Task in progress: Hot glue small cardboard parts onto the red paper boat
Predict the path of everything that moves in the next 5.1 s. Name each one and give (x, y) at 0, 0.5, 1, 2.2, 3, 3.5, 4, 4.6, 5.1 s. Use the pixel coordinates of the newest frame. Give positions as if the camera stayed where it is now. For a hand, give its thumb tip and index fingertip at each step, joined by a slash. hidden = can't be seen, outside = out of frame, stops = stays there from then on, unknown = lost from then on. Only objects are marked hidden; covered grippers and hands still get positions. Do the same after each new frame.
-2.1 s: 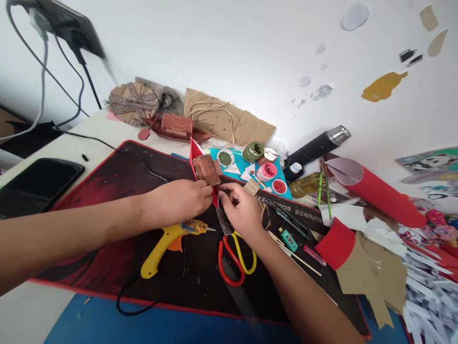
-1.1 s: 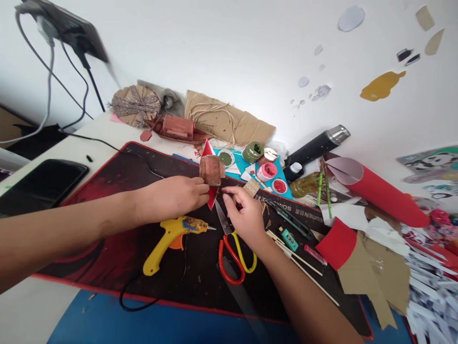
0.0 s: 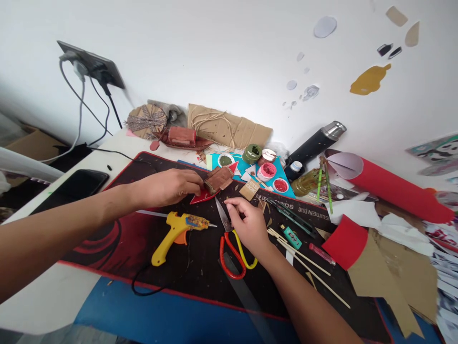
left hand: (191, 189)/(201, 201) (192, 184)/(198, 196) (188, 178)/(193, 189) (188, 183)/(189, 182) (200, 182)/(199, 181) (199, 182)/(200, 180) (201, 182)/(199, 182) (190, 176)/(188, 168) (131, 219)/(134, 209)

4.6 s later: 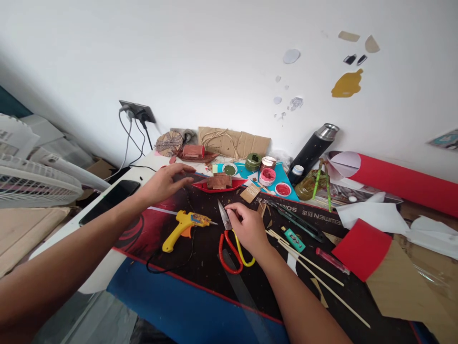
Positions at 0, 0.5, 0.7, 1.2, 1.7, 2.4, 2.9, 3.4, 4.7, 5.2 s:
red paper boat with brown cabin: (220, 183) (220, 183) (220, 183) (220, 183) (220, 183) (220, 183) (220, 183) (220, 183) (220, 183) (204, 192)
left hand: (194, 179)/(194, 174) (148, 208)/(152, 203) (149, 215)/(154, 208) (152, 213)/(157, 207) (154, 211)/(150, 220) (156, 210)/(156, 217) (153, 210)/(154, 214) (172, 208)/(170, 200) (247, 184)/(251, 187) (231, 181)/(229, 184)
right hand: (229, 210)/(224, 210) (232, 207)/(227, 207) (234, 205)/(228, 205) (257, 212)/(254, 231) (266, 215)/(262, 230) (265, 213)/(261, 227) (264, 213)/(261, 227) (286, 206)/(276, 220) (298, 202)/(285, 219) (295, 203)/(282, 220)

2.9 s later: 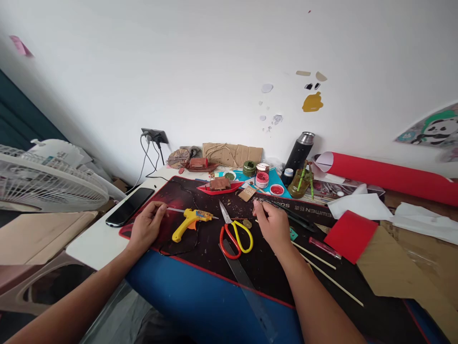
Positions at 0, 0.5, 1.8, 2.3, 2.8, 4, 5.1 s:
red paper boat with brown cabin: (220, 185) (220, 185) (220, 185) (207, 191) (206, 190) (206, 190) (206, 186)
small olive cardboard piece: (247, 224) (247, 224) (247, 224) (247, 224) (249, 224) (252, 202) (249, 203)
left hand: (166, 204)/(167, 210) (182, 198)/(180, 195) (245, 184)/(249, 188) (231, 183)/(230, 187) (250, 226)/(252, 223) (251, 204)/(251, 200) (194, 183)/(192, 184)
right hand: (256, 201)/(256, 216) (272, 193)/(268, 210) (282, 190)/(276, 208) (279, 190)/(273, 209) (279, 192)/(273, 209) (254, 201)/(251, 207) (253, 201)/(252, 206)

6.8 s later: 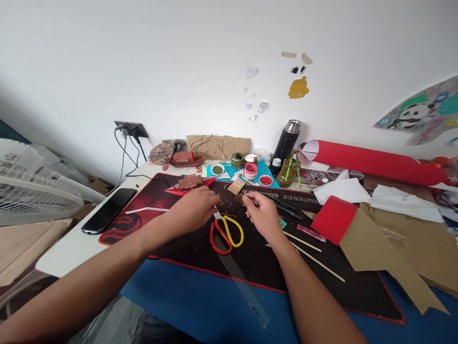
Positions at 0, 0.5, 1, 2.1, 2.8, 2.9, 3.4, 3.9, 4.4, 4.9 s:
scissors with red and yellow handles: (223, 226) (223, 226) (223, 226) (234, 224) (235, 222) (235, 222) (235, 222) (231, 202) stops
clear plastic ruler: (240, 279) (240, 279) (240, 279) (240, 279) (240, 279) (240, 279) (223, 250) (252, 236) (242, 229) (242, 229)
small olive cardboard piece: (239, 199) (239, 198) (241, 196) (244, 194) (252, 187) (252, 187) (249, 190) (250, 188) (244, 192) (237, 198)
left hand: (216, 207)/(218, 209) (229, 212)/(228, 217) unknown
right hand: (243, 197)/(241, 200) (244, 196)/(242, 199) (246, 194)/(244, 198) (248, 192)/(246, 196) (256, 187)/(253, 191) (257, 186)/(254, 191) (253, 187)/(251, 192) (253, 187)/(252, 193) (248, 190)/(248, 197) (240, 195)/(241, 202)

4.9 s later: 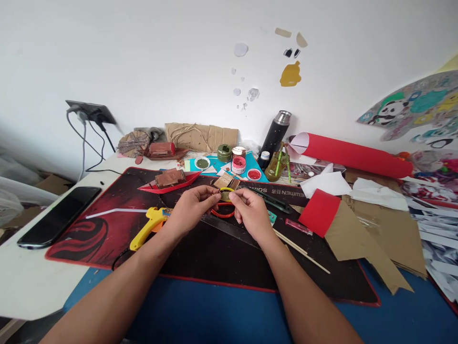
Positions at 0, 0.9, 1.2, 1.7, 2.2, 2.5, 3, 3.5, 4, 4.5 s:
small olive cardboard piece: (225, 196) (228, 195) (228, 194) (224, 195) (237, 187) (239, 186) (238, 188) (236, 186) (234, 188) (232, 189)
left hand: (228, 195)/(221, 196) (221, 200)/(222, 199) (221, 196)/(220, 192) (223, 195)/(218, 198) (224, 196)/(222, 193) (225, 195)/(220, 192) (220, 194)/(213, 194) (225, 196)/(221, 193) (219, 189)/(215, 192) (218, 189)/(210, 191)
right hand: (229, 192)/(229, 200) (233, 188)/(233, 203) (234, 188)/(235, 198) (229, 191)/(230, 201) (242, 184)/(245, 198) (243, 183)/(248, 199) (241, 184)/(246, 199) (240, 185)/(244, 199) (238, 185)/(240, 197) (236, 186)/(239, 199)

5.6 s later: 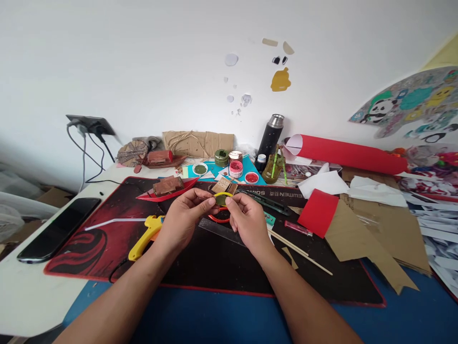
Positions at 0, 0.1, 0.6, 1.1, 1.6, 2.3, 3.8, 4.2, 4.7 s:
small olive cardboard piece: (220, 201) (220, 201) (219, 202) (220, 202) (220, 201) (207, 214) (208, 215) stops
left hand: (220, 199)/(211, 199) (220, 200)/(211, 199) (219, 199)/(209, 199) (219, 200)/(209, 200) (219, 201)/(210, 200) (208, 201)/(206, 229) (212, 213)/(205, 229) (216, 211)/(208, 229) (211, 221)/(206, 227)
right hand: (224, 195)/(227, 208) (223, 195)/(227, 208) (222, 198)/(225, 210) (226, 195)/(222, 201) (221, 203)/(220, 205) (214, 220)/(206, 216) (210, 211)/(208, 211) (211, 211)/(211, 213) (208, 215)/(210, 218)

